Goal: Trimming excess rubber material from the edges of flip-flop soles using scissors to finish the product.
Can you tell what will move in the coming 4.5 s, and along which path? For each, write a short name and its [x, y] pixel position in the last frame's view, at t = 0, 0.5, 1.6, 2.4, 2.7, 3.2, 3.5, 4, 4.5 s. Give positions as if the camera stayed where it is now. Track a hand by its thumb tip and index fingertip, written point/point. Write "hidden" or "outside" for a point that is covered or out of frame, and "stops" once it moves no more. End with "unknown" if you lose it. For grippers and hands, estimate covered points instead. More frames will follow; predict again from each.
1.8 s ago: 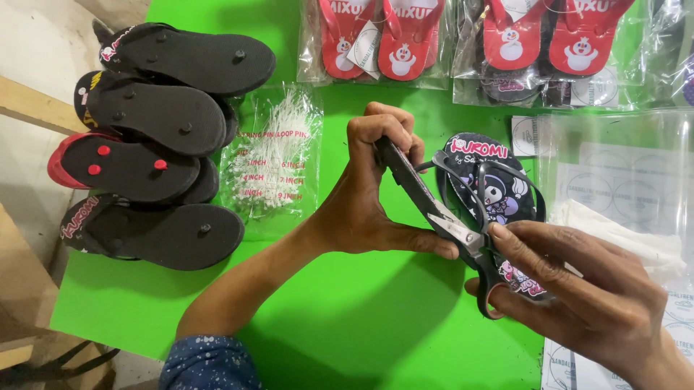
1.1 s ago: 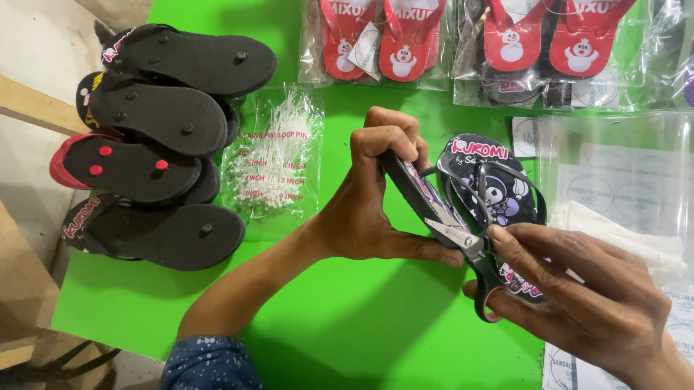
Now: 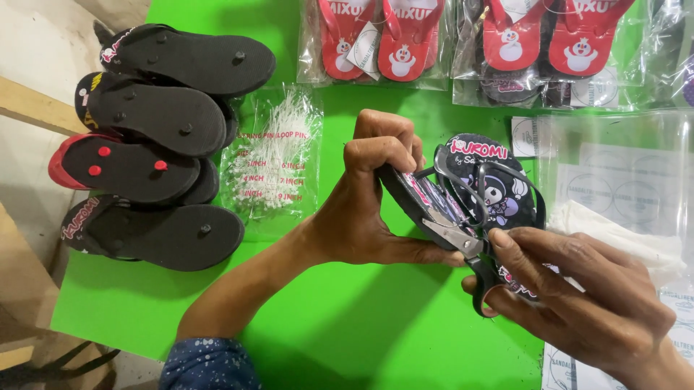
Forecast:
left hand: [455, 257]/[405, 167] [456, 259]/[411, 174] [456, 261]/[424, 192] [457, 260]/[433, 197] [457, 253]/[432, 185] [456, 244]/[433, 186] [456, 240]/[437, 191] [451, 223]/[444, 182] [454, 230]/[443, 180]
right hand: [483, 285]/[503, 253] [500, 272]/[503, 254] [471, 290]/[499, 243] [475, 295]/[502, 251] [478, 286]/[501, 247] [473, 286]/[499, 246] [469, 291]/[496, 242] [477, 277]/[501, 238] [478, 292]/[504, 247]

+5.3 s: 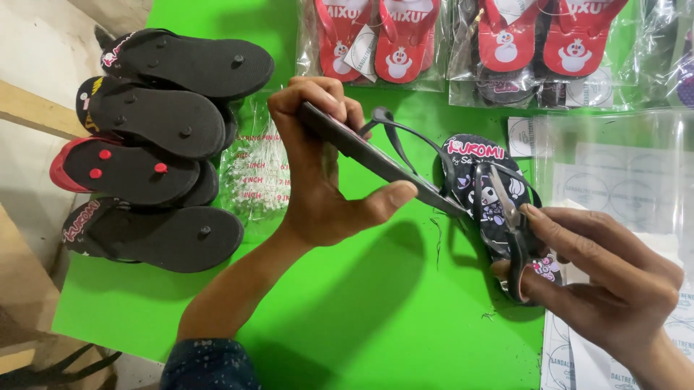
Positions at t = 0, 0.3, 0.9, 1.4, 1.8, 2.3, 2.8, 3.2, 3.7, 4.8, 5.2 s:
black-handled scissors: [514, 224] [509, 226] [480, 259] [538, 201] [487, 224] [501, 232] [487, 271] [483, 266] [475, 261] [466, 251] [460, 246]
black Kuromi flip-flop: [385, 165] [395, 172] [381, 176] [413, 169] [414, 209] [416, 214] [402, 242] [393, 231] [390, 230] [392, 233] [394, 235]
left hand: [400, 179]/[329, 112] [350, 139]/[318, 101] [328, 157]/[309, 99] [429, 255]/[339, 221] [448, 306]/[441, 286] [404, 258]/[444, 208] [391, 268]/[395, 272] [389, 260]/[410, 261] [384, 256]/[401, 259] [392, 266]/[401, 268] [391, 265]/[405, 272]
right hand: [507, 268]/[539, 219] [510, 265]/[533, 221] [492, 291]/[501, 259] [524, 253]/[548, 188] [499, 261]/[498, 219] [513, 277]/[514, 231] [510, 312]/[499, 260] [503, 309]/[493, 258] [492, 295]/[485, 257] [490, 288]/[487, 269] [482, 283]/[475, 249]

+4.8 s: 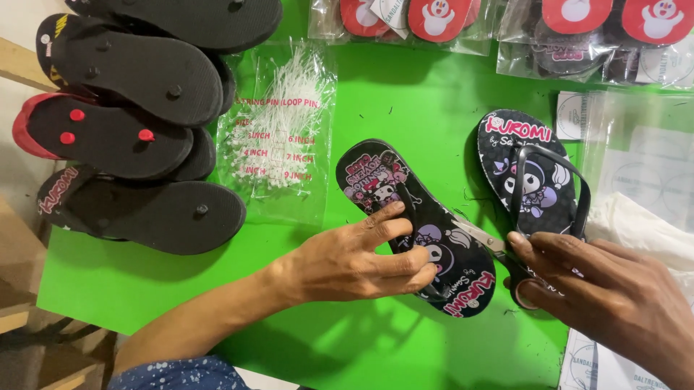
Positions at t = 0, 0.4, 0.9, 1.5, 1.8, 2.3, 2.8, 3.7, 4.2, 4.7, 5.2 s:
black-handled scissors: [501, 249] [496, 245] [491, 241] [489, 236] [489, 235] [488, 237] [488, 240] [485, 237] [485, 237] [520, 229] [520, 262]
black Kuromi flip-flop: [421, 227] [423, 230] [430, 241] [430, 243] [430, 243] [430, 243] [430, 246] [429, 246] [430, 246] [423, 219] [412, 209]
left hand: [419, 265]/[429, 268] [417, 264]/[434, 273] [412, 255]/[431, 271] [407, 255]/[411, 271] [408, 255]/[410, 273] [407, 257]/[407, 274] [408, 261]/[407, 277] [408, 258]/[406, 275] [409, 258]/[408, 275] [401, 234]/[407, 238] [423, 263]/[418, 216]
right hand: [525, 292]/[525, 273] [518, 287]/[515, 251] [523, 287]/[526, 272] [525, 280]/[519, 262] [523, 279]/[513, 253] [526, 285]/[521, 266] [517, 288]/[499, 229] [511, 277]/[488, 233] [513, 275]/[487, 227] [546, 277]/[527, 222] [524, 313]/[530, 252]

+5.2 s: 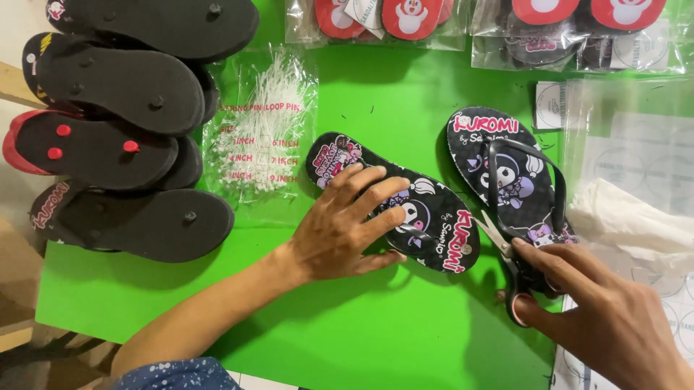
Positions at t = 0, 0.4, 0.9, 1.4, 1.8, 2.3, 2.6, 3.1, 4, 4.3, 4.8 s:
black-handled scissors: [507, 253] [503, 249] [499, 243] [527, 218] [543, 220] [526, 223] [482, 265] [490, 245] [504, 230] [502, 232] [502, 236]
black Kuromi flip-flop: [396, 206] [395, 204] [393, 206] [401, 187] [431, 187] [431, 157] [399, 115] [405, 127] [414, 124] [412, 118] [416, 122]
left hand: [409, 258]/[402, 213] [414, 259]/[393, 208] [413, 252]/[388, 208] [427, 235]/[370, 195] [450, 234]/[393, 189] [434, 178]/[395, 158] [420, 147]/[391, 122] [431, 185]/[404, 138] [432, 185]/[384, 145] [430, 188]/[379, 155] [437, 199]/[382, 165]
right hand: [514, 304]/[516, 242] [511, 298]/[513, 239] [516, 293]/[510, 238] [525, 265]/[541, 212] [532, 263]/[555, 209] [524, 268]/[540, 216] [480, 304]/[491, 254] [496, 267]/[502, 237] [502, 273]/[517, 228] [506, 276]/[513, 227] [507, 277]/[516, 232]

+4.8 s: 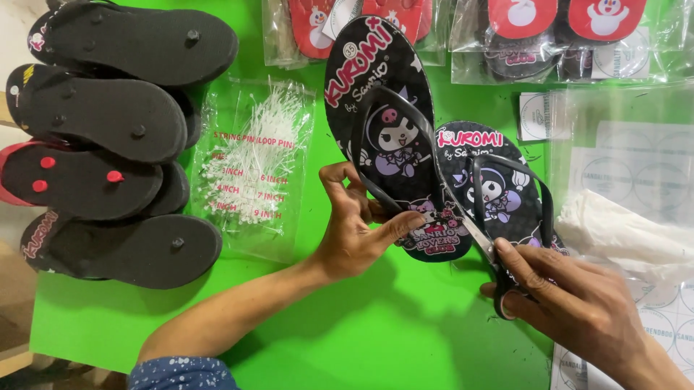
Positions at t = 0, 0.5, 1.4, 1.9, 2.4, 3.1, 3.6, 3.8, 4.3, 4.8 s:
black Kuromi flip-flop: [395, 143] [399, 146] [406, 150] [405, 150] [409, 152] [415, 156] [399, 140] [389, 167] [384, 158] [386, 158]
left hand: [419, 220]/[363, 186] [421, 224]/[366, 190] [427, 230]/[371, 196] [427, 229]/[371, 195] [428, 233]/[374, 195] [431, 238]/[380, 195] [422, 217]/[402, 169] [434, 241]/[439, 211] [426, 226]/[430, 198] [428, 227]/[426, 204]
right hand: [496, 293]/[501, 248] [489, 297]/[497, 250] [491, 296]/[500, 250] [499, 290]/[501, 252] [498, 288]/[499, 253] [493, 293]/[499, 254] [483, 294]/[499, 249] [484, 295]/[494, 252] [489, 291]/[491, 252] [490, 301]/[489, 260]

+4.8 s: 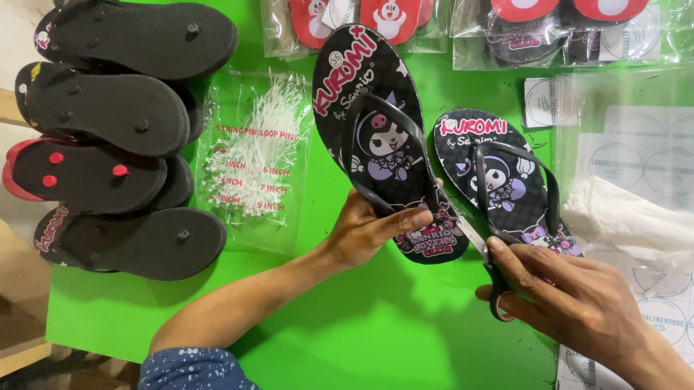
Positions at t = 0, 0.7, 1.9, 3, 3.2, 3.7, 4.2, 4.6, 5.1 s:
black Kuromi flip-flop: [386, 147] [390, 151] [406, 159] [369, 154] [368, 154] [371, 153] [378, 154] [379, 154] [383, 157]
left hand: [428, 217]/[426, 194] [433, 224]/[437, 195] [440, 235]/[448, 213] [435, 235]/[443, 185] [435, 235]/[443, 187] [435, 239]/[447, 190] [436, 245]/[452, 198] [435, 246]/[451, 200] [437, 254]/[454, 207]

